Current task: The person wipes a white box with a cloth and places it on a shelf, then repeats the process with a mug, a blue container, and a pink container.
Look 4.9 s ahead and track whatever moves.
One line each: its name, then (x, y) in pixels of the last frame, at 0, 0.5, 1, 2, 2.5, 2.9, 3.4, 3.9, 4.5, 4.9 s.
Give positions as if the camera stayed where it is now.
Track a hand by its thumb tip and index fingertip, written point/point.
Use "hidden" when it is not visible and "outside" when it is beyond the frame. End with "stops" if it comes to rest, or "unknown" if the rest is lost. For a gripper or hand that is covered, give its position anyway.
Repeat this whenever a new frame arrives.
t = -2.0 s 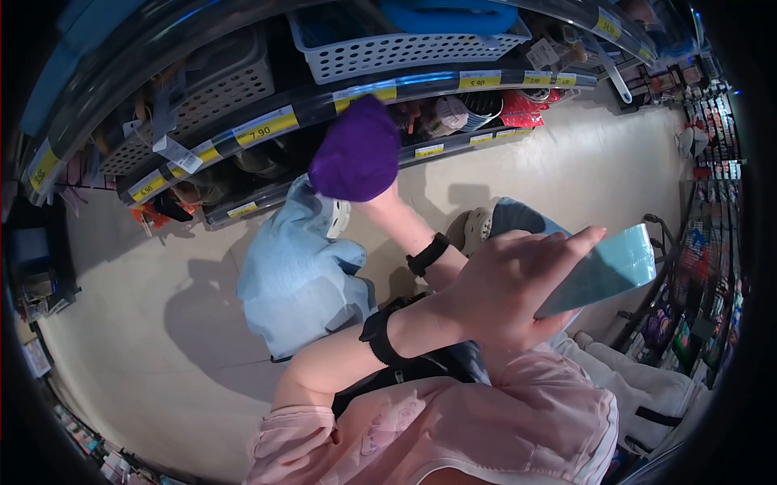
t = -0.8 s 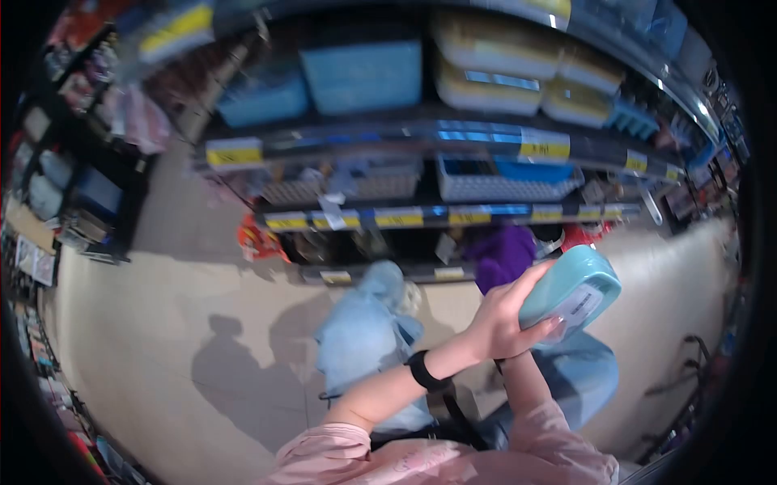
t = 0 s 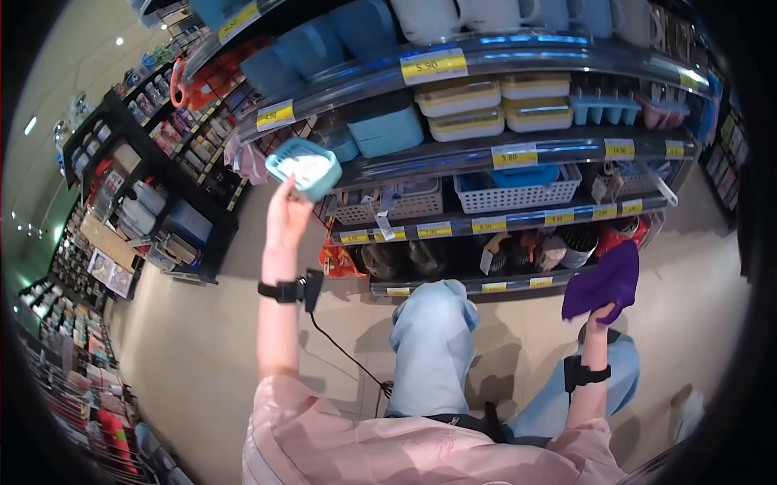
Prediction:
purple cloth: (603, 283) (611, 291) (605, 292) (599, 283) (597, 282) (598, 288) (609, 281) (618, 291) (605, 321) (621, 320)
light blue soap box: (303, 167) hidden hidden (325, 128) hidden hidden hidden hidden hidden hidden
pink soap box: hidden hidden hidden hidden hidden hidden hidden hidden (596, 284) (625, 276)
left hand: (290, 176)/(296, 169) (297, 117)/(287, 122) (298, 124)/(295, 117) (315, 129)/(301, 115) (331, 107)/(311, 97) (326, 114)/(306, 106) (324, 121)/(324, 114) (401, 136)/(392, 118) (591, 290)/(581, 245) (678, 341)/(694, 323)
right hand: (614, 295)/(618, 271) (613, 312)/(623, 278) (614, 304)/(618, 282) (611, 290)/(612, 270) (611, 289)/(610, 272) (613, 304)/(613, 287) (607, 274)/(614, 254) (598, 294)/(627, 260) (600, 299)/(617, 271) (646, 287)/(642, 272)

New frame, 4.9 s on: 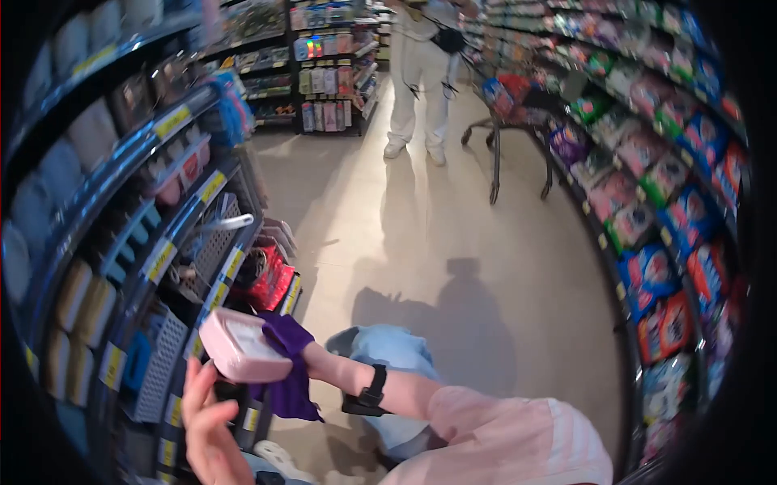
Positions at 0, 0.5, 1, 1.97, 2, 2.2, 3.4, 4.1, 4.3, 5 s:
purple cloth: (289, 366) (288, 369) (270, 365) (273, 370) (273, 372) (278, 374) (275, 365) (261, 381) (255, 380) (266, 373)
pink soap box: (245, 346) (247, 345) (232, 375) (242, 376) (241, 377) (243, 376) (249, 384) (234, 387) (239, 398) (245, 390)
left hand: (227, 439)/(223, 404) outside (221, 395)/(195, 373) (231, 392)/(217, 378) (230, 391)/(218, 378) (232, 392)/(221, 381) (256, 406)/(227, 383) (260, 402)/(239, 385) (266, 407)/(247, 390) (254, 398)/(224, 376)
right hand: (268, 327)/(256, 321) (275, 326)/(263, 322) (249, 379)/(244, 347) (260, 383)/(251, 351) (263, 390)/(249, 352) (261, 398)/(260, 361) (256, 391)/(252, 356) (246, 408)/(234, 363) (243, 393)/(228, 364) (251, 378)/(245, 361)

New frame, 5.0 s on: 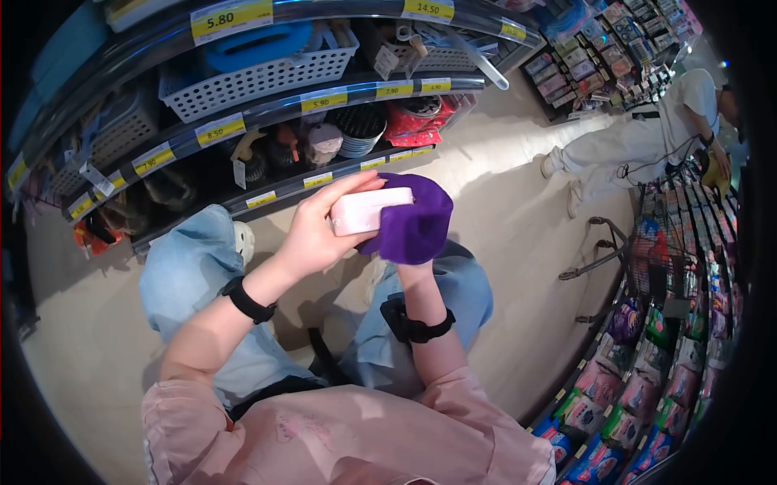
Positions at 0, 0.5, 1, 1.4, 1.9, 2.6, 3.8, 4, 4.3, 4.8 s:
purple cloth: (415, 221) (444, 222) (440, 231) (441, 236) (464, 226) (422, 221) (444, 219) (429, 232) (404, 240) (439, 223)
pink soap box: (371, 211) (391, 218) (417, 206) (406, 196) (404, 223) (384, 208) (379, 225) (376, 229) (370, 230) (396, 202)
left hand: (378, 231)/(374, 175) (391, 255)/(354, 158) (380, 238)/(371, 195) (366, 233)/(358, 192) (377, 262)/(366, 216) (360, 241)/(390, 214) (353, 240)/(352, 205) (361, 239)/(369, 190) (377, 252)/(368, 175) (376, 237)/(361, 171)
right hand: (392, 207)/(403, 184) (446, 201)/(430, 192) (480, 200)/(452, 180) (425, 217)/(428, 185) (443, 206)/(443, 193) (376, 238)/(404, 183) (425, 205)/(432, 194) (402, 227)/(411, 212) (365, 261)/(387, 215) (429, 198)/(447, 180)

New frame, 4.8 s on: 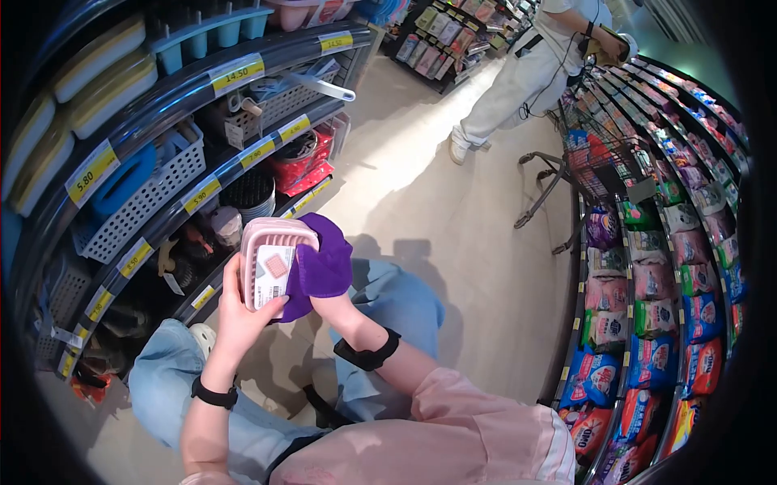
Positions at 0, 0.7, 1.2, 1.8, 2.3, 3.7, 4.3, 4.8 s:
purple cloth: (321, 263) (304, 280) (320, 256) (305, 251) (275, 294) (316, 277) (306, 298) (315, 300)
pink soap box: (277, 263) (270, 302) (269, 279) (260, 276) (266, 311) (252, 268) (293, 242) (303, 251)
left hand: (278, 298)/(241, 250) (270, 324)/(257, 263) (271, 301)/(241, 257) (260, 298)/(233, 263) (279, 326)/(262, 292) (233, 303)/(186, 252) outside outside
right hand: (300, 247)/(310, 222) (273, 290)/(280, 256) (309, 238)/(300, 233) (298, 260)/(290, 259) (262, 335)/(253, 280) (292, 269)/(296, 236) (331, 258)/(317, 239) (338, 262)/(324, 244)

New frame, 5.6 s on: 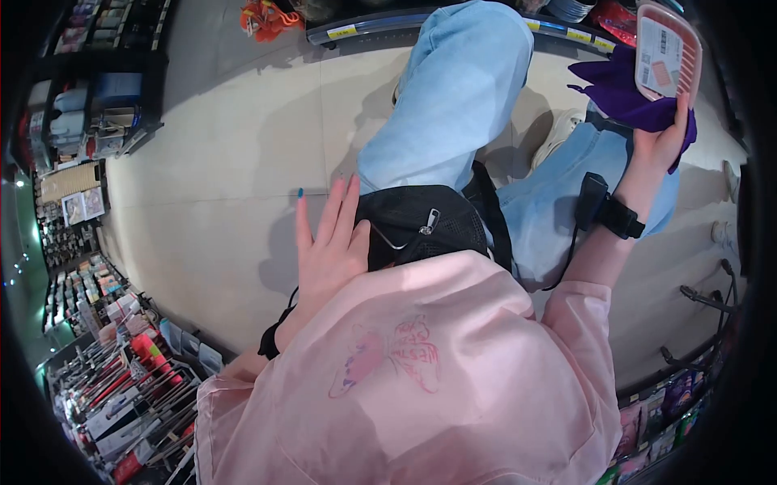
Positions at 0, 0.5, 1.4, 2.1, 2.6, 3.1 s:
purple cloth: (625, 97) (623, 96) (624, 100) (649, 131) (662, 129) (636, 38)
pink soap box: (668, 55) (667, 62) (666, 61) (664, 75) (660, 71) (589, 0)
left hand: (381, 264)/(360, 233) (383, 241)/(376, 218) (354, 247)/(342, 227) (380, 216)/(385, 201) (360, 140)/(362, 136) outside
right hand: (684, 94)/(679, 76) (681, 95)/(681, 78) (681, 94)/(678, 81) (678, 117)/(668, 98) (681, 108)/(673, 86) (624, 32)/(622, 23)

